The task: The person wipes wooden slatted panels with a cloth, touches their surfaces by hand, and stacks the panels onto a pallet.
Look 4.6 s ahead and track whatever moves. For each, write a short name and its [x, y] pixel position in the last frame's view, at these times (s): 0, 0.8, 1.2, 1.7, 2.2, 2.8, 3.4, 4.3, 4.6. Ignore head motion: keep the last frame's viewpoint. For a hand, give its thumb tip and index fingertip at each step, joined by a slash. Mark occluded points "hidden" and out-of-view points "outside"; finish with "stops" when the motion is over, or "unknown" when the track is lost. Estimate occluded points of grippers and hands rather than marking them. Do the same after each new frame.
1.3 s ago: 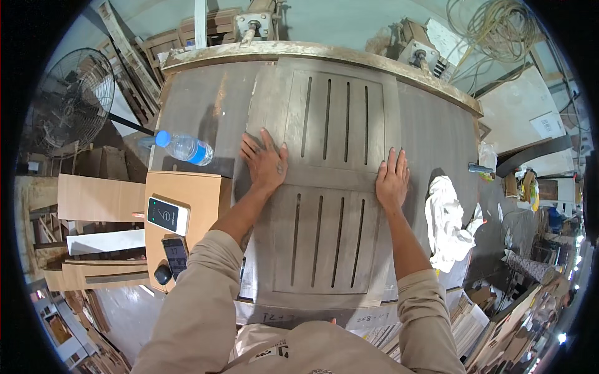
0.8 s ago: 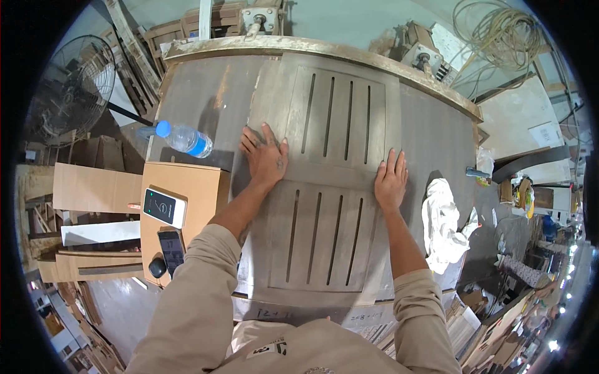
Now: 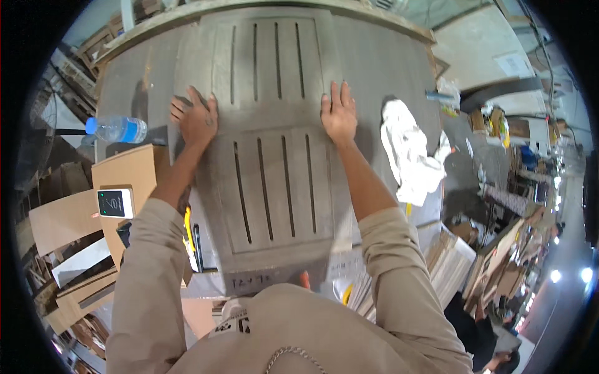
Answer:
slatted wooden panel: [270, 120] [273, 124] [277, 139] [232, 215] [254, 252] [313, 345] [368, 243] [431, 266] [461, 312]
left hand: [213, 102]/[191, 89] [238, 240]/[212, 230] [206, 246]/[203, 257] [166, 324]/[165, 332] outside/[204, 373] [276, 342]/[306, 326] [297, 213]/[299, 217] [282, 220]/[301, 209] [248, 285]/[256, 282]
right hand: [328, 99]/[336, 83] [330, 233]/[346, 218] [343, 239]/[359, 223] [307, 285]/[312, 276] [278, 294]/[278, 292] outside/[365, 349] [367, 369]/[381, 338] outside [388, 371]/[385, 363]

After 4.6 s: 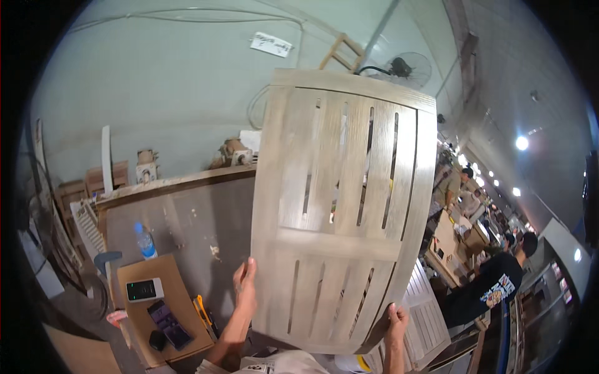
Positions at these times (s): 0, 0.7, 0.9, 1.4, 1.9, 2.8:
slatted wooden panel: [342, 220] [388, 301] [397, 351] outside outside outside
left hand: [252, 259]/[256, 272] [311, 282]/[315, 286] [339, 316]/[338, 319] outside outside outside
right hand: [391, 306]/[386, 308] outside outside outside outside outside

